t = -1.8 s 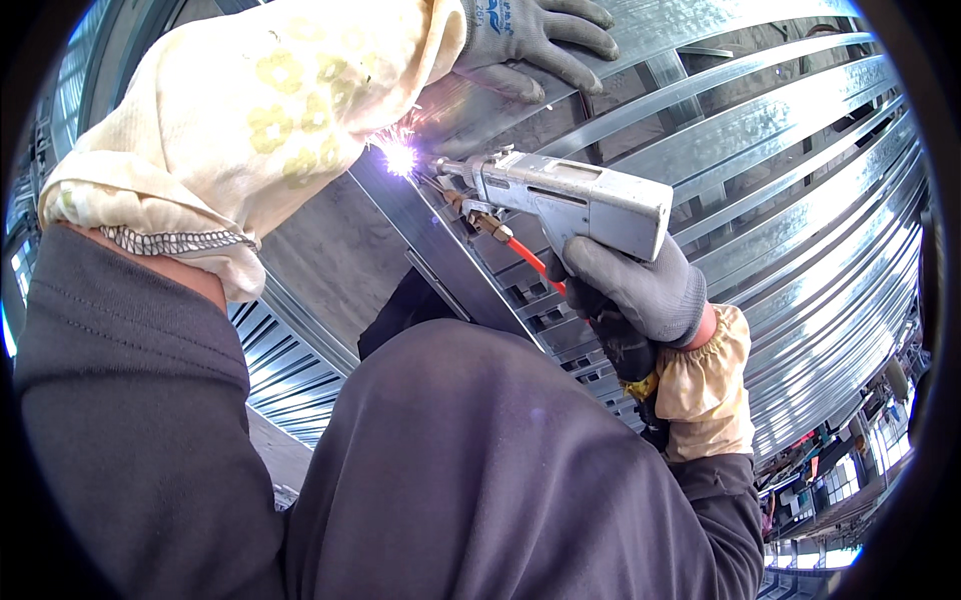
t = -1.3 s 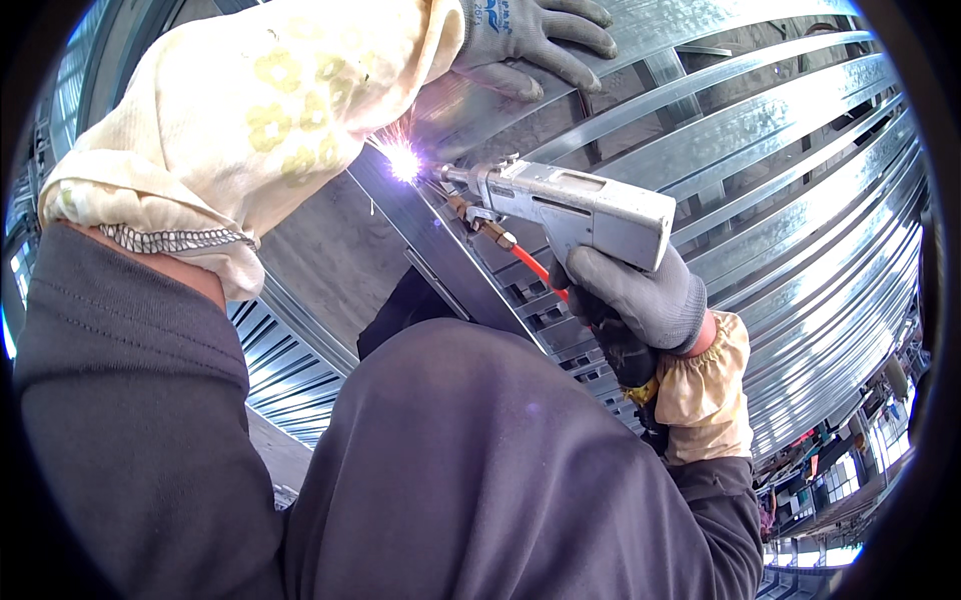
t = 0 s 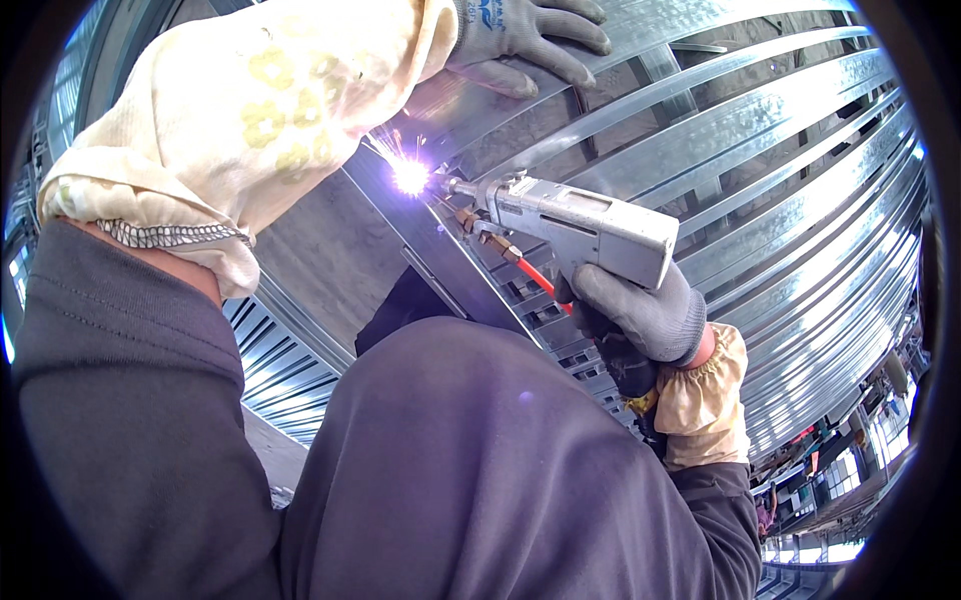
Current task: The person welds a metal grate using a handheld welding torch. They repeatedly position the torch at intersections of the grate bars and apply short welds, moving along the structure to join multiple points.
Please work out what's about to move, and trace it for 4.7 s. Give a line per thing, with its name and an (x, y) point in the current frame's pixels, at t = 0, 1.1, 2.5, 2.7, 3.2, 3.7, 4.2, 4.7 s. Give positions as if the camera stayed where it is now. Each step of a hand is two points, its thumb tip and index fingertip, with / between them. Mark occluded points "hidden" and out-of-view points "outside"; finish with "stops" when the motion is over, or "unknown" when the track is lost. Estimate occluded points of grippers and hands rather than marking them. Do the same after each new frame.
silver handheld welding torch: (578, 225) (579, 230) (598, 253) (597, 253) (596, 252) (592, 255) (596, 260) (598, 264)
right hand: (575, 278)/(557, 243) (578, 285)/(559, 245) (598, 291)/(574, 266) (596, 289)/(575, 265) (594, 291)/(572, 263) (591, 294)/(568, 268) (593, 297)/(572, 273) (596, 302)/(576, 284)

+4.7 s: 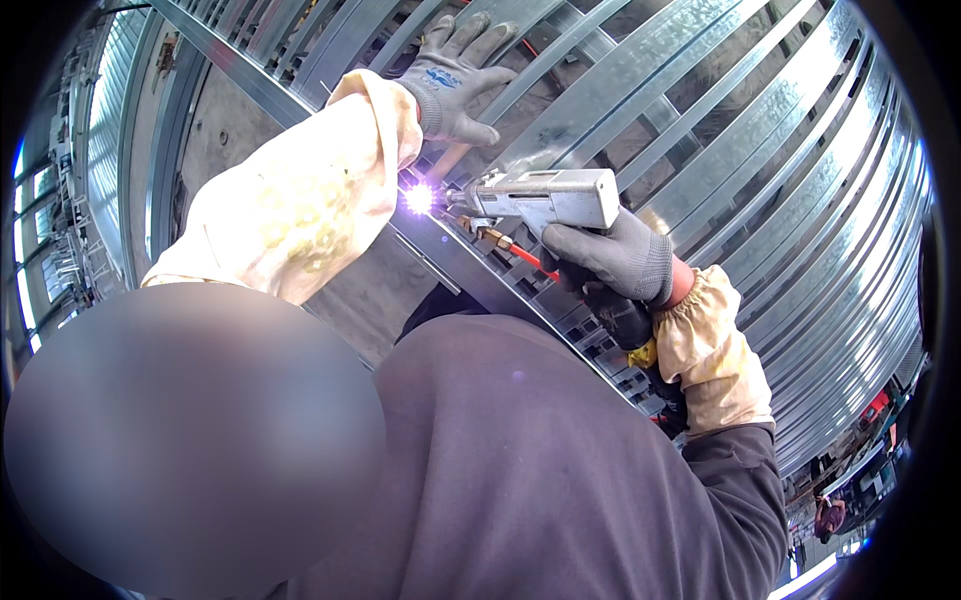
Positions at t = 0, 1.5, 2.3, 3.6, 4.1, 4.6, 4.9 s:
silver handheld welding torch: (545, 202) (813, 542) outside hidden hidden (893, 443) (827, 393)
left hand: (487, 134)/(510, 71) (485, 126)/(509, 63) (571, 206)/(588, 131) (555, 216)/(563, 119) (542, 206)/(557, 122) (574, 194)/(586, 121) (573, 182)/(619, 139)
right hand: (545, 233)/(538, 231) (791, 572)/(793, 522) outside unknown

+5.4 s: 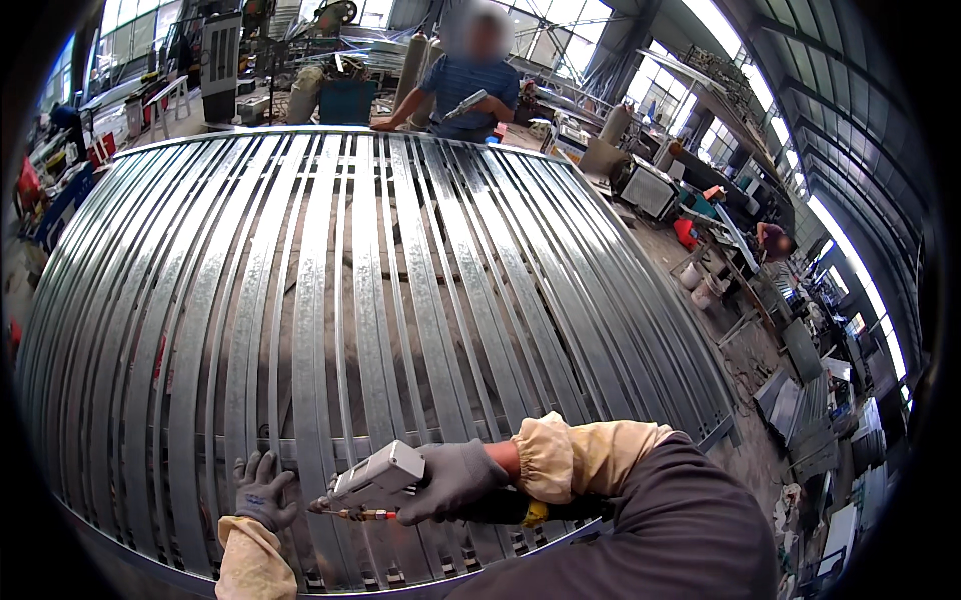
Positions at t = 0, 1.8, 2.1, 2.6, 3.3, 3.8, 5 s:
silver handheld welding torch: (375, 478) (343, 518) (335, 513) (327, 527) (326, 529) (324, 531) (336, 531)
left hand: (295, 511)/(289, 478) (288, 488)/(290, 457) (299, 496)/(297, 459) (293, 488)/(293, 452) stops
right hand: (400, 518)/(377, 498) (365, 533)/(355, 531) (358, 523)/(351, 524) (348, 535)/(344, 537) (347, 537)/(342, 540) (345, 541)/(346, 546) (357, 540)/(356, 544)

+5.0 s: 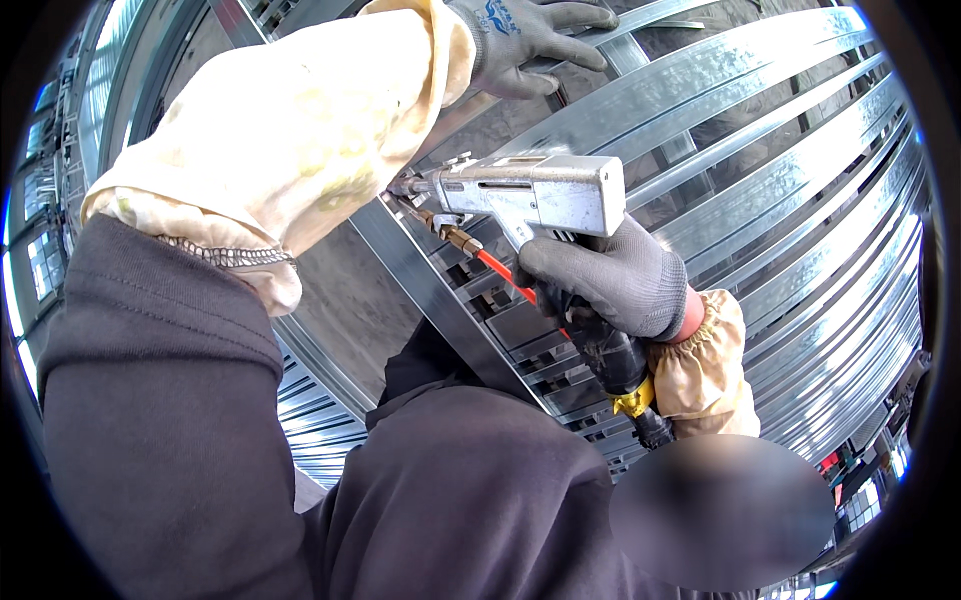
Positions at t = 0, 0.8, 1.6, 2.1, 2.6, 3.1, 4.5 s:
silver handheld welding torch: (522, 195) (569, 305) (580, 263) (554, 234) (543, 230) (547, 228) (555, 246)
left hand: (547, 84)/(608, 61) (577, 123)/(608, 53) (527, 175)/(600, 68) (528, 179)/(620, 93) (543, 176)/(625, 92) (546, 167)/(627, 88) (544, 162)/(624, 88)
right hand: (530, 251)/(512, 232) (569, 369)/(556, 317) (579, 328)/(553, 306) (557, 290)/(527, 272) (545, 280)/(526, 257) (547, 276)/(527, 264) (555, 299)/(535, 284)

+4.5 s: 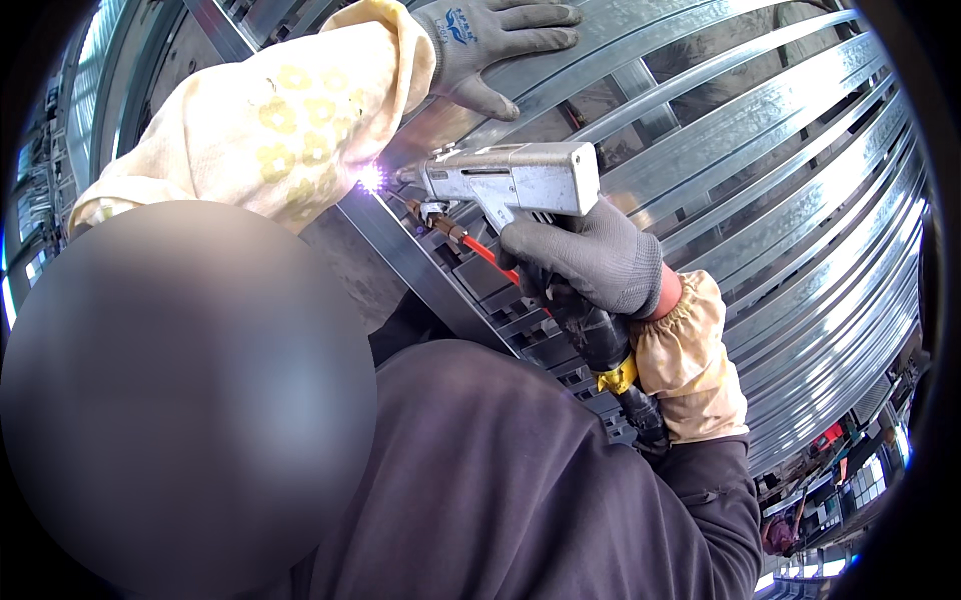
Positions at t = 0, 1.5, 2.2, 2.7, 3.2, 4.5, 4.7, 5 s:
silver handheld welding torch: (508, 181) (527, 209) (534, 223) (541, 233) (541, 240) (570, 274) (597, 286) (637, 304)
left hand: (504, 112)/(578, 33) (513, 107)/(577, 29) (513, 96)/(580, 33) (508, 95)/(577, 35) (508, 96)/(574, 33) (515, 147)/(557, 49) (484, 167)/(511, 67) (461, 184)/(459, 81)
right hand: (508, 232)/(493, 224) (527, 259)/(516, 256) (537, 273)/(522, 262) (540, 284)/(528, 270) (541, 292)/(527, 272) (566, 320)/(554, 299) (589, 334)/(575, 310) (624, 352)/(616, 313)

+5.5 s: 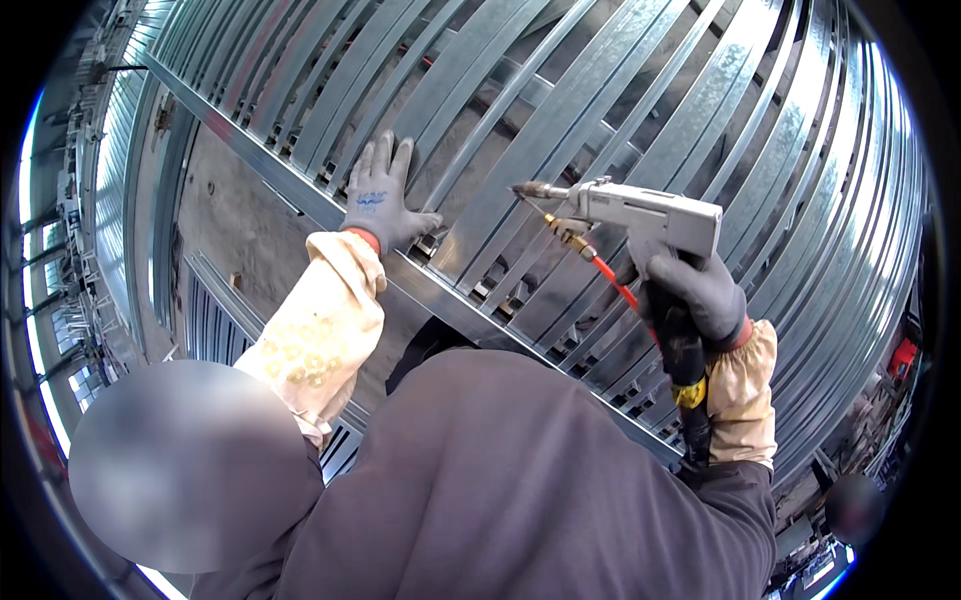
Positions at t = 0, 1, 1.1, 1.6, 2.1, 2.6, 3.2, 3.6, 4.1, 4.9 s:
silver handheld welding torch: (649, 219) (672, 159) (667, 153) (669, 132) (669, 132) (669, 132) (669, 132) (669, 132) (674, 134) hidden
left hand: (428, 215)/(403, 138) (420, 239)/(386, 171) (421, 240)/(388, 171) (421, 240)/(390, 173) (415, 235)/(385, 173) (413, 233)/(382, 170) (467, 270)/(448, 217) (485, 274)/(471, 233) (420, 210)/(394, 177) (349, 205)/(337, 207)
right hand: (657, 260)/(634, 233) (675, 214)/(699, 186) (672, 211)/(695, 178) (451, 211)/(433, 187) (442, 210)/(429, 191) (516, 230)/(501, 203) (511, 240)/(498, 211) (711, 201)/(731, 185) (680, 197)/(700, 181) unknown

